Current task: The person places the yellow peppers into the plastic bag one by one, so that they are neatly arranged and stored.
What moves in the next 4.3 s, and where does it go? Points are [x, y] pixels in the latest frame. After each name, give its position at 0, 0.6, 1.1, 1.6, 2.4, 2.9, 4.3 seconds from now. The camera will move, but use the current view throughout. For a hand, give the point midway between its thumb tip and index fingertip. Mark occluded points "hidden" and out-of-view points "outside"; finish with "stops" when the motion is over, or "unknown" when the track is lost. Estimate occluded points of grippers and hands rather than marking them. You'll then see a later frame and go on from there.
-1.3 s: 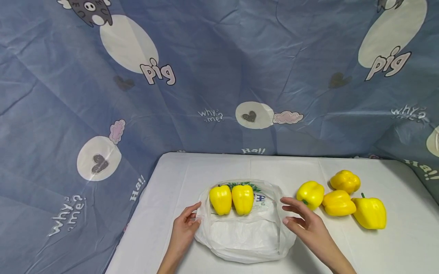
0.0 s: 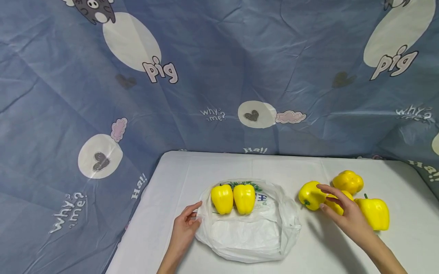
right hand: [313, 197] [311, 191] [308, 191] [305, 191] [300, 194] [300, 195] [304, 189]

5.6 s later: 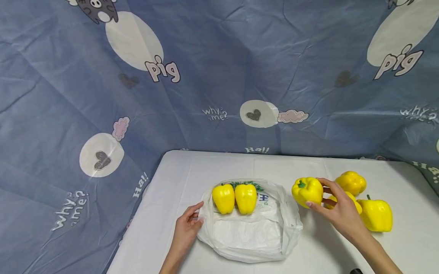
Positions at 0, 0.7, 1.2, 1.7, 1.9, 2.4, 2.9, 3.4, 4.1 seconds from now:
yellow bell pepper: [307, 192] [301, 196] [291, 198] [283, 200] [278, 201] [273, 203] stops
right hand: [307, 191] [302, 194] [291, 195] [283, 196] [278, 197] [272, 198] [268, 198] [266, 198] [264, 196]

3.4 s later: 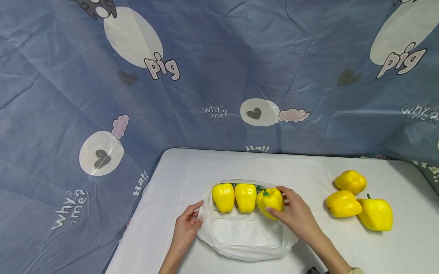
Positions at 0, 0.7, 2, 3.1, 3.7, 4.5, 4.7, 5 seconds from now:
right hand: [266, 197] [265, 195] [266, 192] [266, 196] [269, 197] [280, 200] [285, 202] [294, 203]

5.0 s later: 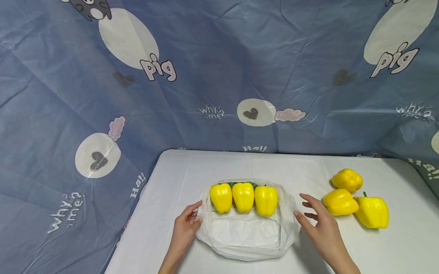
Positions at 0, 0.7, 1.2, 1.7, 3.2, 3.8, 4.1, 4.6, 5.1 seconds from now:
golden yellow bell pepper: [340, 202] [340, 202] [340, 202] [340, 202] [334, 199] [331, 199] [329, 199] [328, 201] [327, 202]
right hand: [292, 202] [321, 206] [335, 208] [341, 205] [331, 198] [329, 196] [327, 196] [326, 198] [325, 200]

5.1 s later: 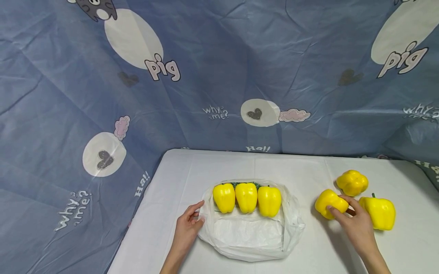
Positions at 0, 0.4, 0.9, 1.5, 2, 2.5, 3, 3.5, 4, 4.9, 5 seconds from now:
golden yellow bell pepper: [331, 204] [330, 203] [326, 204] [320, 203] [311, 204] [298, 208] [287, 212] [277, 216] [267, 220] [251, 225] [249, 225]
right hand: [329, 201] [329, 200] [326, 202] [318, 199] [308, 200] [294, 205] [284, 210] [274, 213] [262, 216] [247, 223] [246, 223]

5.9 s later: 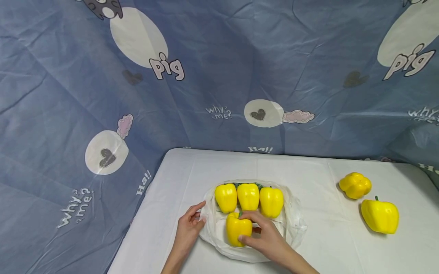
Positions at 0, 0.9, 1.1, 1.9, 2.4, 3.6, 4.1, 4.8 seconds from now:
golden yellow bell pepper: [239, 229] [229, 230] [227, 230] stops
right hand: [234, 228] [224, 227] [222, 226] [223, 222] [222, 224] [232, 222] [238, 222] [253, 220]

